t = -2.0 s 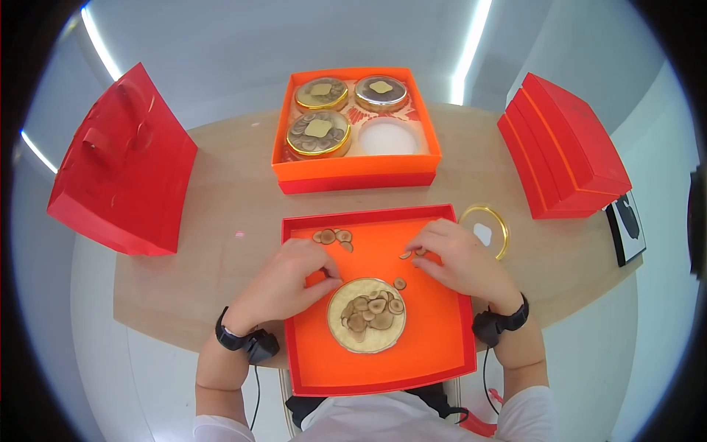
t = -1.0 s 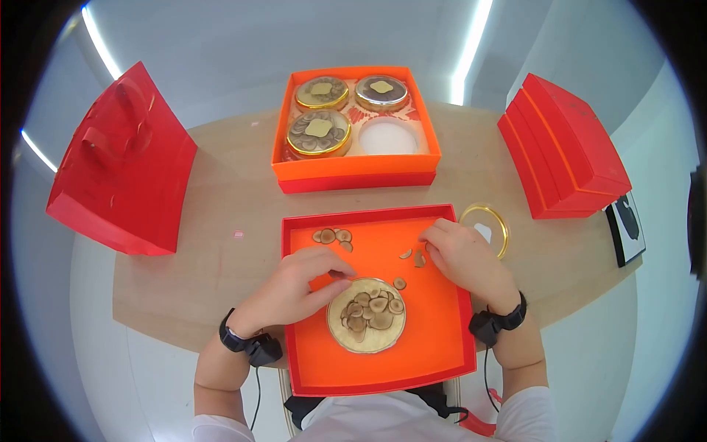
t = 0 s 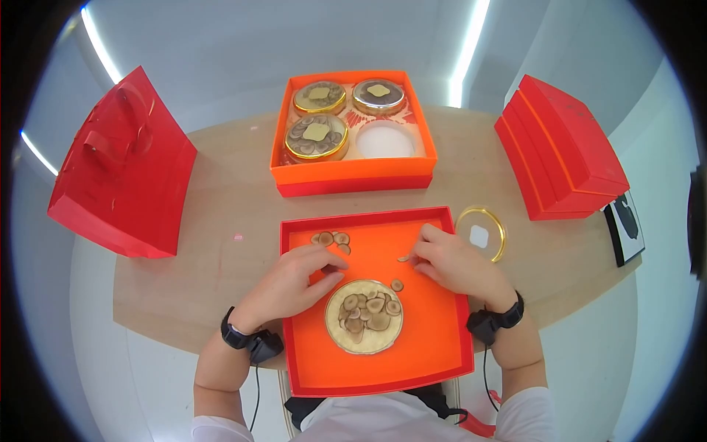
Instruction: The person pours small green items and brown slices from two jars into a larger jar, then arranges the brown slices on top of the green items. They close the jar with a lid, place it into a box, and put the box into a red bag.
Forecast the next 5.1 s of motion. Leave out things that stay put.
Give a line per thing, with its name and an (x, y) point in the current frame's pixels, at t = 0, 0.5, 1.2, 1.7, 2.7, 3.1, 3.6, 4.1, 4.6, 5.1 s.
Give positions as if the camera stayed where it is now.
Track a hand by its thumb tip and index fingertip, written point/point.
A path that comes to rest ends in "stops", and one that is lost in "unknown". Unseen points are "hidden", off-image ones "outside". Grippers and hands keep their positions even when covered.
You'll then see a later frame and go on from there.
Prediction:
dark-rimmed brown slice: (325, 239) (325, 239) (325, 239) (325, 239) (325, 239) hidden hidden hidden (324, 259) (322, 261)
left hand: (337, 278)/(339, 268) (337, 276)/(337, 269) (337, 277)/(336, 271) (337, 278)/(337, 272) (334, 277)/(334, 270) (326, 270)/(333, 246) (327, 272)/(334, 247) (321, 267)/(327, 253) stops
right hand: (419, 269)/(417, 260) (415, 265)/(413, 254) (408, 279)/(407, 269) (410, 275)/(411, 266) (406, 291)/(406, 281) (418, 265)/(417, 255) (424, 265)/(427, 259) (411, 291)/(408, 281) (403, 276)/(398, 264) (405, 282)/(396, 267)

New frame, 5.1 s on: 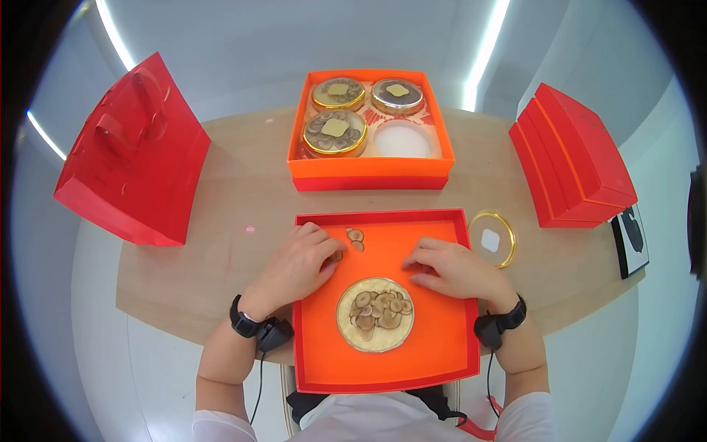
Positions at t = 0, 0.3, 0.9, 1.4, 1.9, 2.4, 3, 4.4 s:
round brown slice: (356, 234) (356, 234) (356, 234) (356, 234) (356, 234) (356, 234) (358, 236) (392, 262)
dark-rimmed brown slice: (336, 256) (336, 257) (336, 257) (339, 254) (389, 294) stops
left hand: (332, 263)/(340, 251) (332, 261)/(341, 249) (333, 263)/(339, 255) (336, 255)/(335, 252) (355, 281)/(357, 270) (322, 260)/(320, 252) (343, 265)/(341, 261) (352, 274)/(350, 271)
right hand: (417, 281)/(409, 267) (417, 281)/(410, 267) (416, 281)/(410, 267) (416, 281)/(410, 269) (416, 280)/(410, 267) (416, 280)/(410, 268) (416, 279)/(410, 268) (415, 277)/(396, 258)

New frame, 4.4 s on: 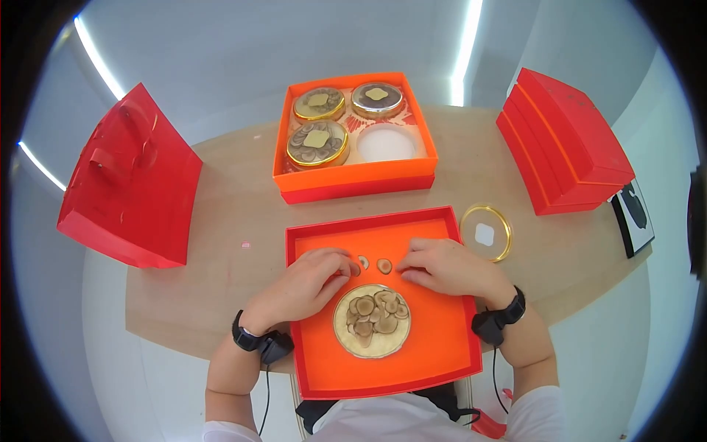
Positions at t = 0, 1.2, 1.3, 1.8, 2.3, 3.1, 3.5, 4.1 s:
round brown slice: (384, 266) (399, 262) (402, 263) (381, 316) stops
crescent-shaped brown slice: (363, 262) (363, 262) (363, 262) (345, 275) (350, 281) stops
left hand: (344, 281)/(342, 279) (344, 286)/(345, 280) (352, 310)/(354, 301) (341, 287)/(349, 272) (337, 285)/(341, 277) (331, 280)/(329, 273) (360, 323)/(364, 309) (344, 291)/(346, 280)
right hand: (409, 279)/(388, 262) (406, 267)/(404, 261) (407, 263)/(406, 260) (400, 305)/(391, 300) (405, 276)/(396, 268) (407, 276)/(400, 269) stops

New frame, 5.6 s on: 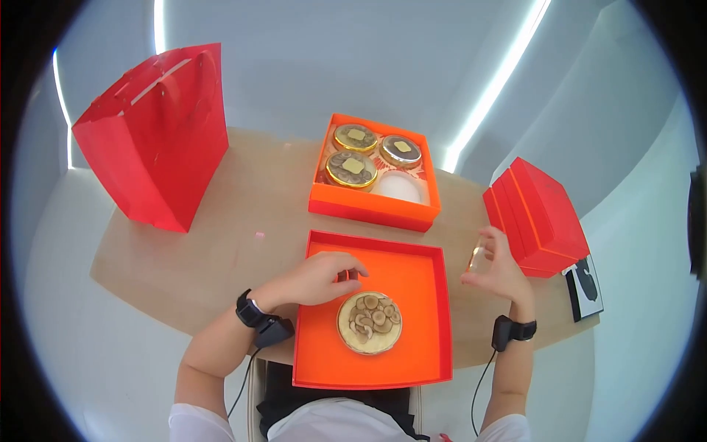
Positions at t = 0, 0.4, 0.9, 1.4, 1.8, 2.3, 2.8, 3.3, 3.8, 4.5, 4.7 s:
round clear jar: (370, 323) (370, 323) (370, 323) (369, 324) (371, 324) (371, 325) (372, 324) (370, 325) (425, 238) (401, 181) (400, 183)
clear gold-rimmed jar lid: (478, 255) (414, 282) (368, 321) (369, 320) (372, 318) (372, 322) (372, 321) (371, 324) (430, 235) (403, 176) (401, 178)
left hand: (357, 287)/(362, 273) (356, 288)/(362, 279) (357, 295)/(358, 282) (344, 327)/(365, 288) (334, 344)/(366, 288) (341, 343)/(366, 288) (346, 339)/(364, 290) (348, 336)/(362, 288) (357, 260)/(352, 252) (354, 266)/(354, 254) (355, 268)/(355, 256)
right hand: (461, 280)/(480, 227) (415, 316)/(437, 267) (373, 359)/(372, 302) (372, 361)/(369, 303) (376, 361)/(371, 301) (375, 363)/(369, 305) (376, 363)/(369, 305) (371, 356)/(365, 306) (420, 268)/(433, 213) (394, 199)/(410, 169) (393, 200)/(407, 170)

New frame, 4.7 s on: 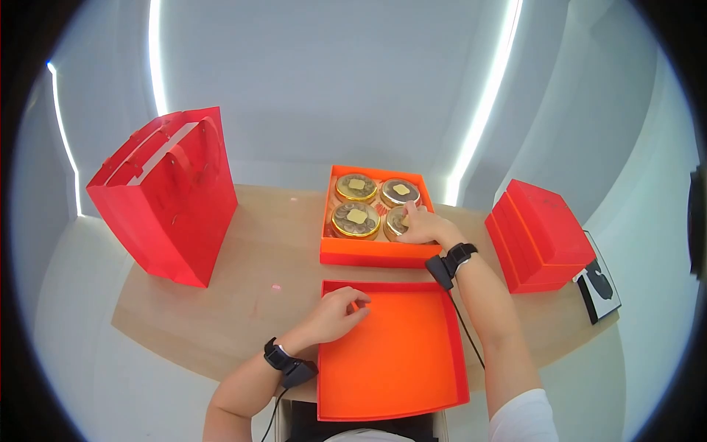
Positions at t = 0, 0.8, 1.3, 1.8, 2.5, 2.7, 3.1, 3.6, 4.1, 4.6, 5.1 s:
red paper gift bag: (177, 199) (177, 199) (177, 199) (177, 199) (177, 199) (178, 199) (219, 185) (254, 208) (178, 198) (180, 192) (180, 192)
left hand: (367, 310)/(366, 299) (364, 309)/(365, 300) (348, 286)/(348, 279) (327, 296)/(329, 289) (158, 205)/(142, 185) (153, 192)/(142, 177) (229, 220)/(223, 211) (266, 262)/(265, 258) (153, 182)/(140, 173) (303, 281)/(295, 270) (319, 233)/(315, 233)
right hand: (397, 243)/(407, 212) (410, 230)/(416, 221) (460, 281)/(458, 288) (449, 286)/(447, 290) (448, 288)/(447, 293) (447, 290)/(445, 295) (446, 291)/(445, 295) (446, 292)/(445, 296) (445, 293)/(443, 295) (446, 292)/(448, 287) (448, 289)/(449, 282)

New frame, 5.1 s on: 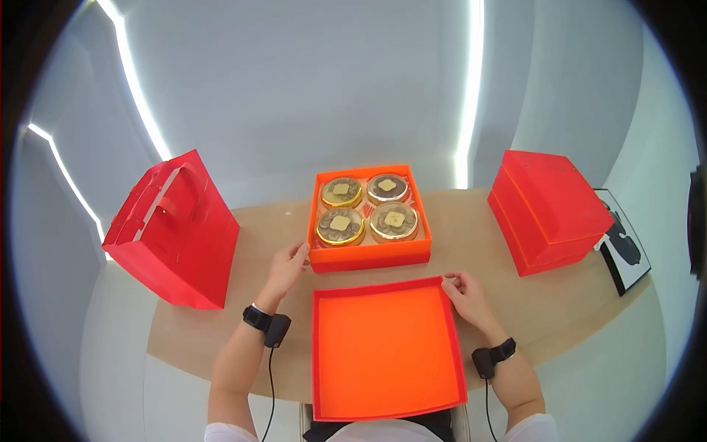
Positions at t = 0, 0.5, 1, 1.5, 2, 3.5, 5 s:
red box lid with orange lining: (387, 349) (387, 349) (387, 349) (387, 349) (387, 349) (398, 133) (366, 212)
left hand: (305, 245)/(306, 245) (310, 233)/(306, 240) (309, 234)/(307, 241) (310, 234)/(308, 240) (302, 279)/(307, 299) (292, 171)/(284, 129) (302, 256)/(303, 245)
right hand: (443, 282)/(446, 274) (423, 226)/(426, 228) (428, 227)/(431, 230) (425, 226)/(428, 229) (434, 268)/(440, 278) (507, 145)/(500, 102) (425, 226)/(430, 211)

